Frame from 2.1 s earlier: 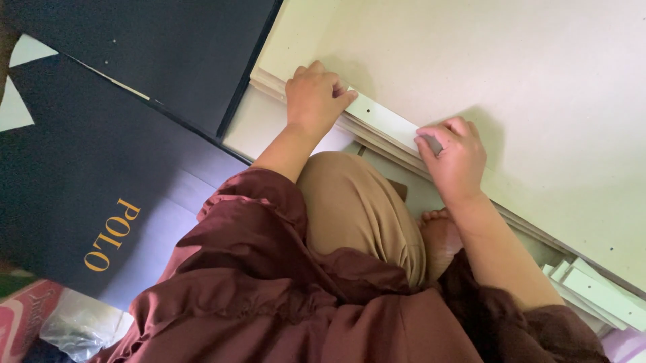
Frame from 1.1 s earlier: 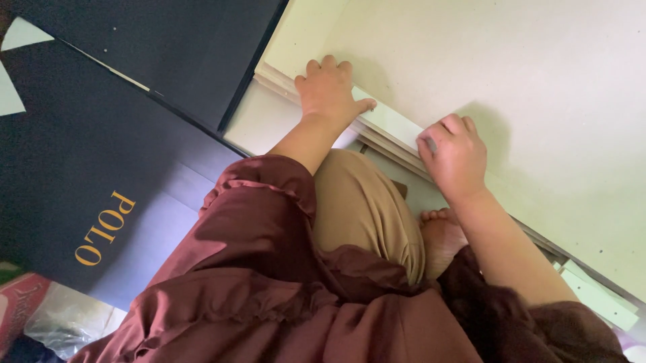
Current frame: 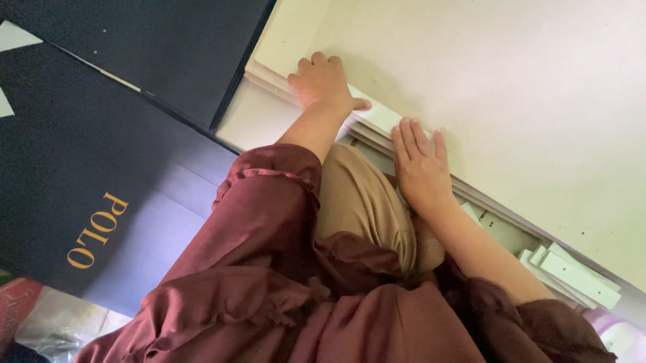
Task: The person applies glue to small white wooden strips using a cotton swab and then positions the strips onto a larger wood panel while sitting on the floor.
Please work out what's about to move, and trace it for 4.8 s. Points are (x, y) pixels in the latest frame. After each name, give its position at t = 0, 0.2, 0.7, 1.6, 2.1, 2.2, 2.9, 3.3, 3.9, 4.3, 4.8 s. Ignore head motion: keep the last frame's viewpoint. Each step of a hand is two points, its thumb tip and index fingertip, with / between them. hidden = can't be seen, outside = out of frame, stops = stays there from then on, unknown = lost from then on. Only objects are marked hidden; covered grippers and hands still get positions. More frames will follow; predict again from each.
white strip with two holes: (390, 120) (391, 122) (389, 117) (390, 116) (386, 118) (387, 119) (386, 120) (387, 119) (385, 119) (315, 90) (315, 90)
large beige panel: (472, 93) (472, 93) (472, 93) (472, 93) (472, 93) (472, 93) (472, 93) (472, 93) (472, 93) (472, 93) (487, 86)
left hand: (373, 106)/(333, 72) (373, 105)/(331, 71) (370, 105)/(332, 72) (356, 92)/(328, 74) (356, 92)/(328, 74) (356, 94)/(328, 74) (355, 93)/(328, 72) (353, 92)/(328, 72) (354, 92)/(326, 72) (346, 74)/(326, 75) (306, 65)/(291, 57)
right hand: (402, 155)/(396, 129) (412, 166)/(406, 139) (373, 140)/(366, 113) (362, 139)/(359, 109) (402, 167)/(392, 136) (401, 171)/(393, 139) (394, 160)/(396, 130) (359, 154)/(360, 116) (395, 151)/(398, 126) (430, 164)/(449, 132) (456, 185)/(497, 146)

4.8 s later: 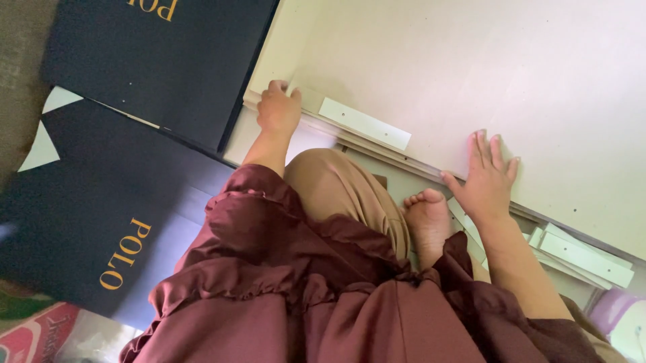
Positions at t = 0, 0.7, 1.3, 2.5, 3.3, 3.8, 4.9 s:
white strip with two holes: (465, 222) (465, 222) (465, 222) (465, 222) (465, 222) (529, 225) (498, 230)
large beige panel: (459, 89) (445, 80) (430, 75) (445, 100) stops
glue swab stick: hidden hidden hidden (634, 353) (634, 353) (634, 353) outside
left hand: (297, 91)/(284, 86) (229, 50)/(224, 50) (296, 106)/(291, 108) (436, 177)/(433, 182) (467, 222)/(468, 218) (521, 230)/(504, 229) (492, 247)/(487, 246)
right hand: (442, 176)/(473, 136) (457, 176)/(473, 143) (445, 166)/(452, 132) (477, 241)/(491, 233) (448, 219)/(469, 208) (526, 233)/(532, 246) outside

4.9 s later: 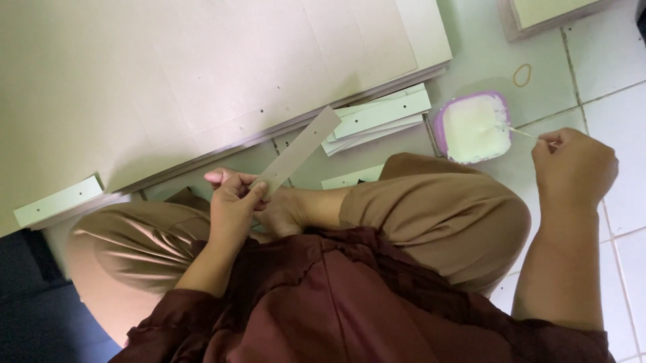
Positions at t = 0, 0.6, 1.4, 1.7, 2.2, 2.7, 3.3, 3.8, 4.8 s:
white strip with two holes: (295, 154) (290, 156) (284, 154) (291, 135) (304, 99) (313, 98) stops
glue swab stick: (525, 134) (539, 150) (528, 166) (546, 144) (326, 109) (325, 106) (319, 115) (319, 109) (336, 106)
left hand: (263, 184)/(263, 186) (258, 187)/(259, 187) (248, 187)/(253, 184) (247, 171)/(254, 165) (266, 131)/(266, 120) (270, 129)/(270, 118) stops
right hand: (552, 148)/(542, 146) (563, 166)/(561, 162) (548, 178)/(545, 179) (559, 170)/(563, 173) (338, 128)/(337, 121) (334, 122)/(334, 116) (329, 131)/(326, 125) (328, 125)/(325, 119) (348, 123)/(345, 118)

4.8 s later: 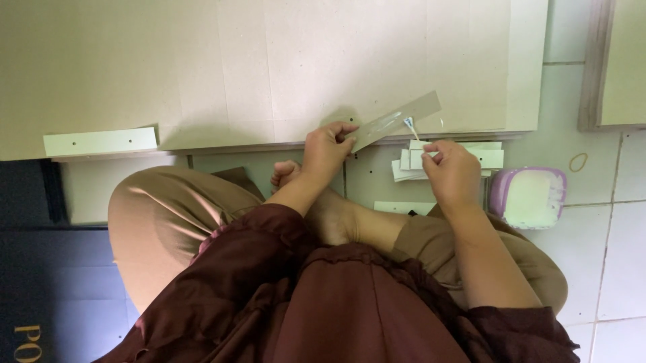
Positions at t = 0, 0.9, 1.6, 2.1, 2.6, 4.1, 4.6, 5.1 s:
white strip with two holes: (396, 120) (395, 121) (395, 123) (395, 122) (394, 122) (479, 137) (604, 104) (563, 98)
glue swab stick: (416, 135) (391, 151) (387, 142) (390, 154) (416, 135) hidden hidden (529, 214)
left hand: (353, 140)/(355, 128) (353, 140)/(355, 128) (352, 140)/(355, 129) (352, 140)/(355, 130) (353, 141)/(355, 129) (413, 178)/(415, 163) (443, 153)/(442, 126) (453, 151)/(451, 131)
right hand: (427, 157)/(425, 151) (398, 171)/(400, 163) (394, 160)/(396, 153) (397, 170)/(401, 166) (426, 155)/(426, 150) (473, 205)/(476, 172) (531, 158)/(543, 136) (515, 143)/(519, 126)

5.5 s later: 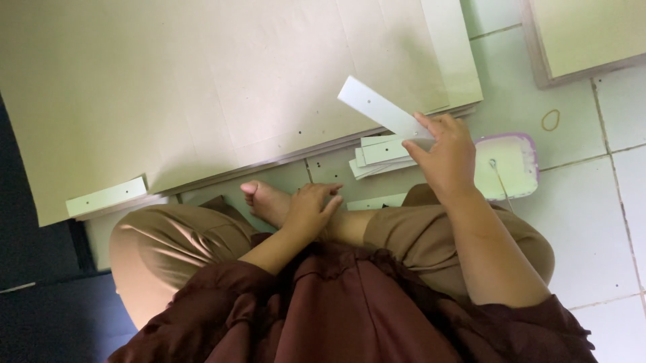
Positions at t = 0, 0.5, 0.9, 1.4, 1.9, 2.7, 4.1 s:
white strip with two holes: (387, 113) (365, 134) (362, 133) (359, 78) (366, 72) (245, 127) (246, 149)
large beige panel: (237, 79) (237, 79) (237, 79) (237, 79) (230, 107) (227, 109) (249, 110)
left hand: (342, 199)/(342, 187) (333, 195)/(330, 194) (336, 207)/(325, 204) (268, 171)/(271, 169) (268, 154)/(267, 158) (281, 155)/(285, 148) (301, 158)/(299, 150)
right hand: (405, 145)/(418, 116) (390, 151)/(396, 125) (387, 148)/(385, 124) (358, 114)/(362, 94) (368, 114)/(371, 97) (265, 155)/(268, 129) (265, 164)/(268, 139)

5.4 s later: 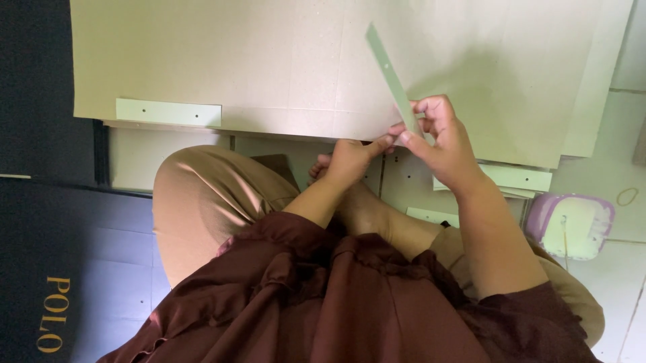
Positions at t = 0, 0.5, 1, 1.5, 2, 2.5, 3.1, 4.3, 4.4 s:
white strip with two holes: (396, 89) (460, 79) (495, 103) (453, 112) (499, 107) (438, 129) (496, 90) (418, 132) (418, 132)
large beige panel: (331, 65) (339, 63) (347, 65) (357, 66) (356, 63) (349, 64) (367, 65) (350, 69) (350, 69)
left hand: (395, 140)/(385, 124) (394, 142)/(389, 140) (440, 143)/(437, 143) (451, 146)/(447, 149) (435, 155)/(430, 161) (374, 151)/(377, 132) (450, 151)/(449, 157) (380, 141)/(379, 129) (382, 138)/(381, 128)
right hand: (402, 139)/(416, 116) (453, 124)/(457, 107) (486, 141)/(497, 128) (455, 154)/(476, 131) (492, 138)/(499, 124) (450, 155)/(467, 131) (483, 133)/(487, 117) (442, 148)/(450, 125) (442, 147)/(450, 124)

